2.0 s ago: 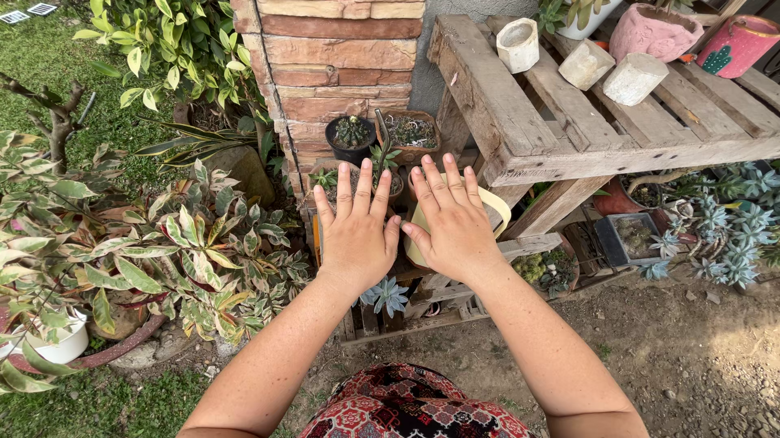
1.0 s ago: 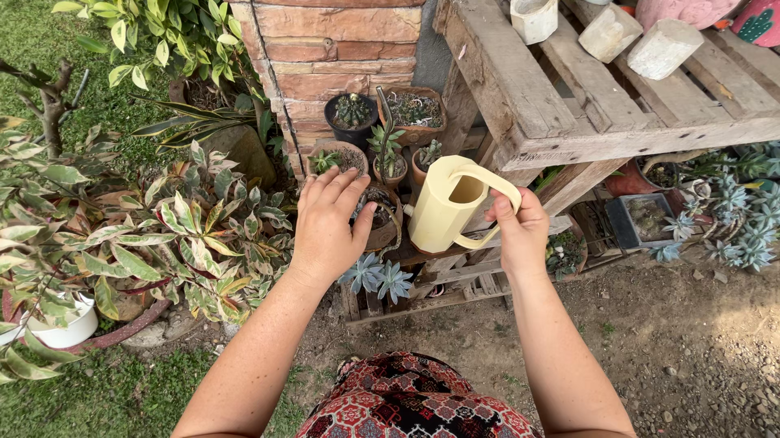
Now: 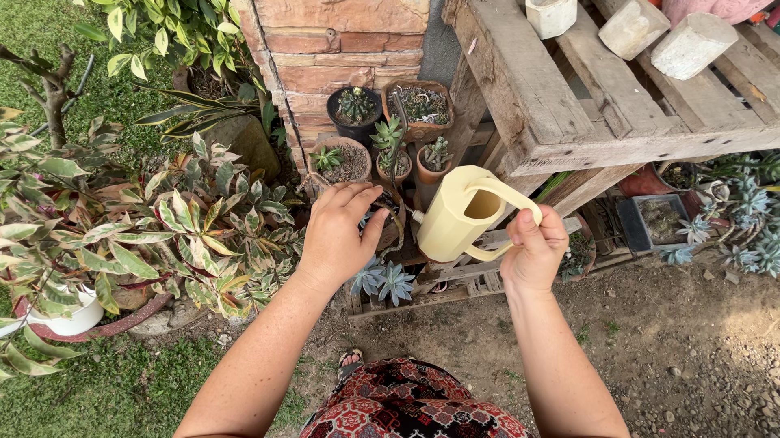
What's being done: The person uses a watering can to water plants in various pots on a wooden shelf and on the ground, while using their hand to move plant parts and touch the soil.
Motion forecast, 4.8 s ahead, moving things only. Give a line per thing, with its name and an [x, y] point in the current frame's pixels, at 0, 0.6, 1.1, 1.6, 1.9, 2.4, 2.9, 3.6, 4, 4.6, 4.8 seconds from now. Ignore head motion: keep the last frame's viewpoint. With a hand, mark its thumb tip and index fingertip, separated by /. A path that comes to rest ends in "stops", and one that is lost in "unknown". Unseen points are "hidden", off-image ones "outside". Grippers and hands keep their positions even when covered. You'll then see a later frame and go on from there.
pale yellow watering can: [461, 214] [494, 236] [523, 249] [528, 255] [527, 255] [525, 251] [525, 250] [536, 255] [537, 266] [539, 267] [553, 275]
left hand: [382, 213]/[378, 189] [381, 202]/[382, 188] [373, 195]/[371, 191] [365, 206]/[366, 199] [358, 205]/[364, 200] [353, 211]/[361, 202] [358, 207]/[366, 200] [352, 207]/[364, 197] [353, 206]/[369, 195] [368, 209]/[376, 194] [369, 209]/[376, 196]
right hand: [528, 214]/[526, 215] [583, 229]/[575, 232] [600, 232]/[594, 237] [581, 227]/[583, 220] [571, 225]/[575, 219] [560, 217]/[565, 209] [552, 215]/[557, 208] [560, 214]/[568, 209] [560, 229]/[565, 218] [574, 223]/[580, 213] [589, 233]/[595, 222]

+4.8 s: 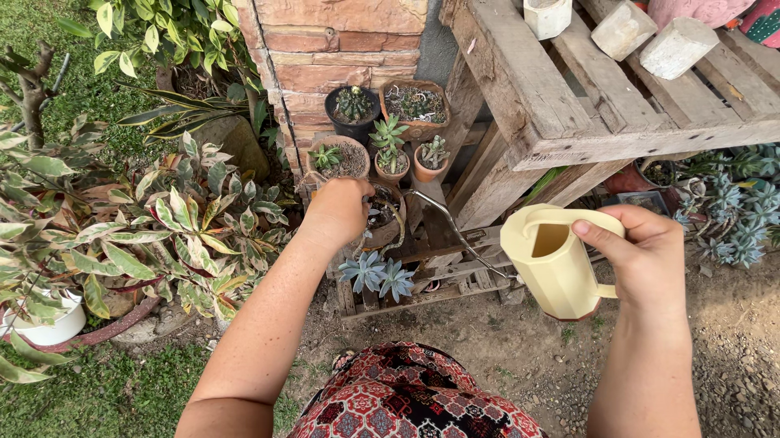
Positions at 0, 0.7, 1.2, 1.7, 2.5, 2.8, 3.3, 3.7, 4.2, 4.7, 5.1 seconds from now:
pale yellow watering can: [551, 260] [525, 254] [541, 253] [529, 265] [516, 251] [514, 245] [522, 240] [528, 237] [529, 226] [544, 243] [532, 240]
left hand: [364, 207]/[371, 194] [362, 206]/[368, 192] [368, 206]/[369, 194] [364, 199]/[364, 190] [359, 178]/[363, 166] [357, 178]/[360, 169] [358, 177]/[362, 172] [371, 169]/[374, 162] stops
right hand: [580, 227]/[585, 217] [552, 222]/[555, 212] [565, 216]/[565, 207] [551, 231]/[554, 225] [561, 222]/[566, 209] [551, 210]/[556, 198] [548, 199]/[555, 192] [553, 199]/[559, 191] [554, 185]/[563, 179] [567, 204]/[578, 196] [554, 208]/[564, 199]

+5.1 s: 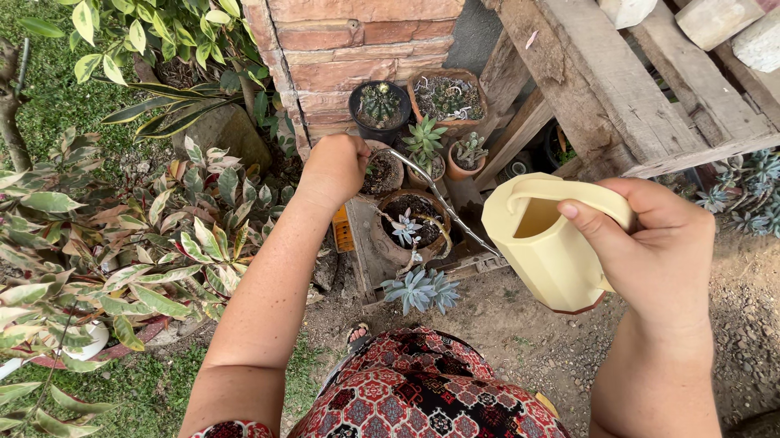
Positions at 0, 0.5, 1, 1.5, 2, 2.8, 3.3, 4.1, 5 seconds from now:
pale yellow watering can: [545, 242] [544, 236] [562, 245] [564, 240] [557, 243] [563, 251] [562, 250] [551, 234] [534, 196]
left hand: [361, 158]/[365, 156] [374, 154]/[383, 149] [406, 147]/[414, 143] [400, 124]/[410, 121] [366, 142]/[370, 136] [367, 144]/[371, 139] [373, 144]/[378, 139] [382, 129]/[384, 120] [408, 68]/[413, 67]
right hand: [569, 207]/[579, 193] [575, 192]/[584, 181] [588, 204]/[598, 192] [594, 197]/[606, 185] [583, 205]/[594, 191] [588, 211]/[599, 196] [616, 219]/[626, 207] [641, 211]/[632, 192] [592, 141]/[588, 123]

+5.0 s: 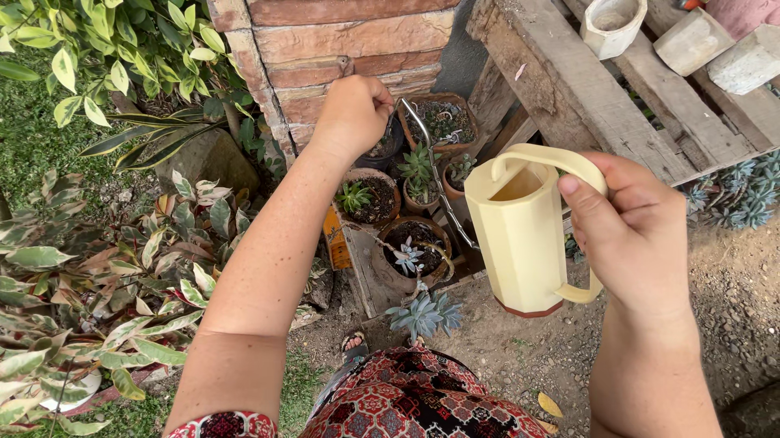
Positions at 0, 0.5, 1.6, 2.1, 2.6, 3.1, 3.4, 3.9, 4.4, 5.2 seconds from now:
pale yellow watering can: [518, 234] [511, 224] [513, 226] [509, 220] [525, 234] [509, 229] [515, 221] [555, 244] [564, 249] [564, 251]
left hand: [384, 105]/[388, 104] [376, 110]/[382, 109] [367, 117]/[373, 113] [362, 121]/[368, 117] [362, 126]/[366, 123] [359, 128]/[364, 124] [363, 130]/[367, 126] [405, 122]/[410, 118] [462, 125]/[464, 123] [476, 124]/[478, 121]
right hand: [567, 180]/[562, 161] [553, 165]/[547, 148] [553, 169]/[548, 150] [556, 162]/[554, 144] [570, 177]/[567, 158] [554, 170]/[549, 151] [571, 162]/[569, 142] [635, 193]/[630, 169] [639, 208]/[637, 186] [611, 190]/[605, 176]

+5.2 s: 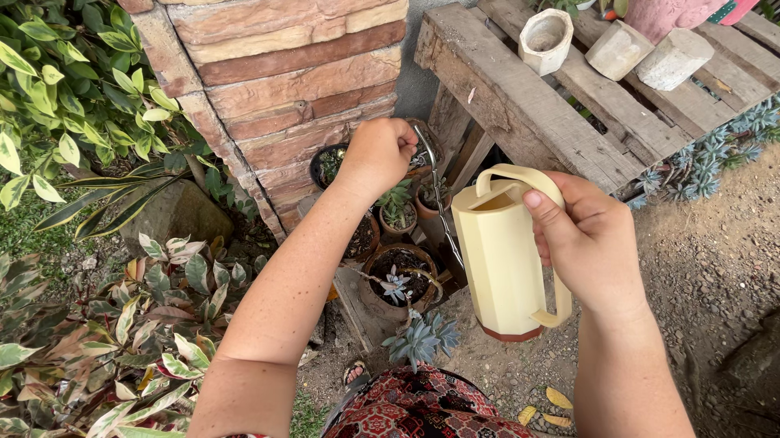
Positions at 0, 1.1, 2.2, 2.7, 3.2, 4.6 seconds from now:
pale yellow watering can: [501, 255] [502, 259] [491, 254] [497, 256] [495, 254] [486, 266]
left hand: [411, 148]/[412, 145] [395, 129]/[406, 123] [385, 123]/[400, 119] [400, 123]/[408, 117] [398, 126]/[406, 120] [391, 141]/[401, 137]
right hand: [528, 194]/[524, 181] [529, 203]/[523, 187] [509, 196]/[504, 182] [514, 201]/[512, 187] [518, 203]/[516, 187] [535, 247]/[533, 235]

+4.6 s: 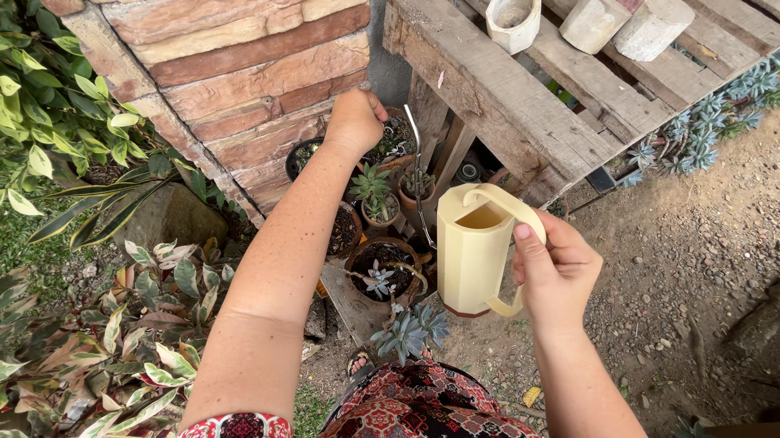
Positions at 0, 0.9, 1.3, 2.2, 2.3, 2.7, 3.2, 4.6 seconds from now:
pale yellow watering can: [473, 249] [461, 234] [459, 231] [459, 235] [460, 235] [463, 234] [472, 244] [487, 272]
left hand: [375, 126]/[385, 121] [350, 124]/[364, 121] [349, 123]/[367, 111] [320, 127]/[325, 125] [329, 130]/[333, 131] [345, 131]/[350, 129] [352, 129]/[357, 129] [395, 152]/[403, 147]
right hand: [521, 227]/[520, 214] [515, 239]/[513, 228] [512, 235]/[510, 226] [514, 236]/[511, 225] stops

